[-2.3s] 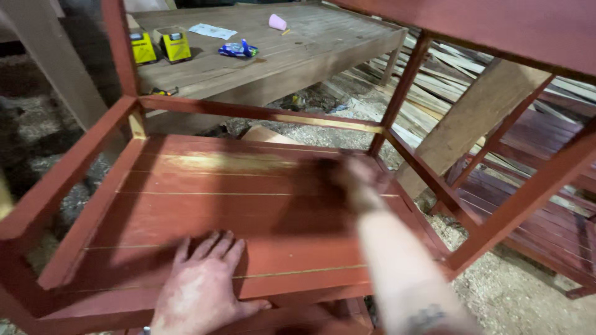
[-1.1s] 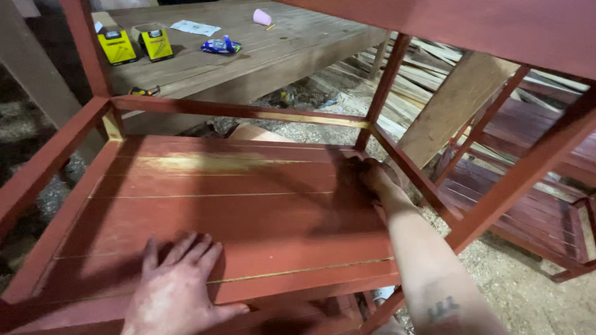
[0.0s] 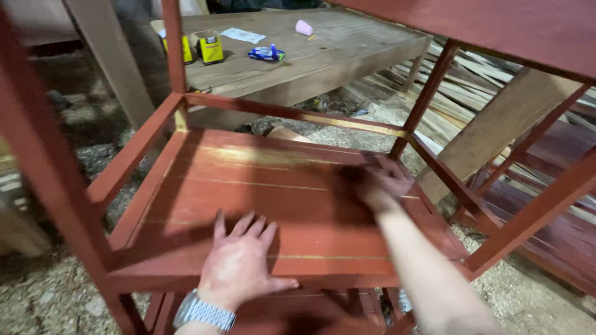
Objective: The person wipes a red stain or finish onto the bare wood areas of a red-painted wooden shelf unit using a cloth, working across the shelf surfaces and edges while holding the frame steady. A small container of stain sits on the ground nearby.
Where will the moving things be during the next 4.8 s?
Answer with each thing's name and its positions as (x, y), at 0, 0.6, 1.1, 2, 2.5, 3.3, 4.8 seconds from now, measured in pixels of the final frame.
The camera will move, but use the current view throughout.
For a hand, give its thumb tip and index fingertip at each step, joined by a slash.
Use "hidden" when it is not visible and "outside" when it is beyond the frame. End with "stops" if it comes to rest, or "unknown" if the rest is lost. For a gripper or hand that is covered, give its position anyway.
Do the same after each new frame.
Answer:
red-stained cloth: (359, 180) (262, 165) (304, 170) (290, 162) (317, 163) (284, 153) (216, 139)
left hand: (290, 288)/(270, 221) (211, 216)/(178, 183) (212, 225)/(185, 191) (207, 241)/(187, 209) (205, 240)/(182, 208) (202, 243)/(182, 211) (210, 234)/(189, 207)
right hand: (360, 179)/(367, 169) (266, 177)/(271, 154) (307, 169)/(316, 163) (283, 165)/(294, 148) (313, 159)/(313, 149) (288, 155)/(289, 141) (201, 155)/(201, 144)

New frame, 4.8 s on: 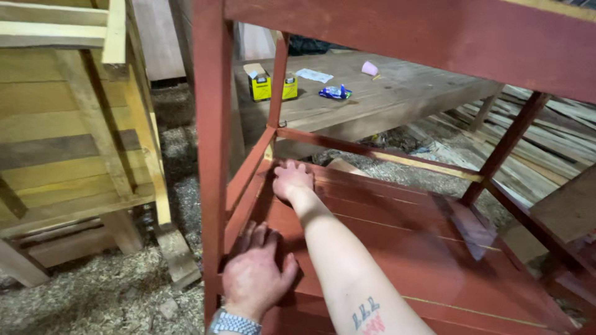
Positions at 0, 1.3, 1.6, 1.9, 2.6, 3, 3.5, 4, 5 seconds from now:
red-stained cloth: (291, 168) (371, 189) (279, 176) (286, 175) (265, 198) (377, 212) (358, 226) (466, 267) (481, 296)
left hand: (290, 255)/(274, 228) (292, 263)/(276, 236) (291, 263)/(277, 236) (287, 258)/(273, 232) (282, 255)/(265, 232) (278, 247)/(263, 226) (284, 242)/(265, 211) (286, 227)/(266, 203) (277, 216)/(254, 195)
right hand: (277, 181)/(276, 172) (358, 191)/(363, 180) (272, 183)/(278, 168) (289, 187)/(289, 172) (244, 203)/(251, 193) (377, 219)/(376, 206) (351, 230)/(353, 218) (455, 272)/(451, 254) (471, 308)/(472, 285)

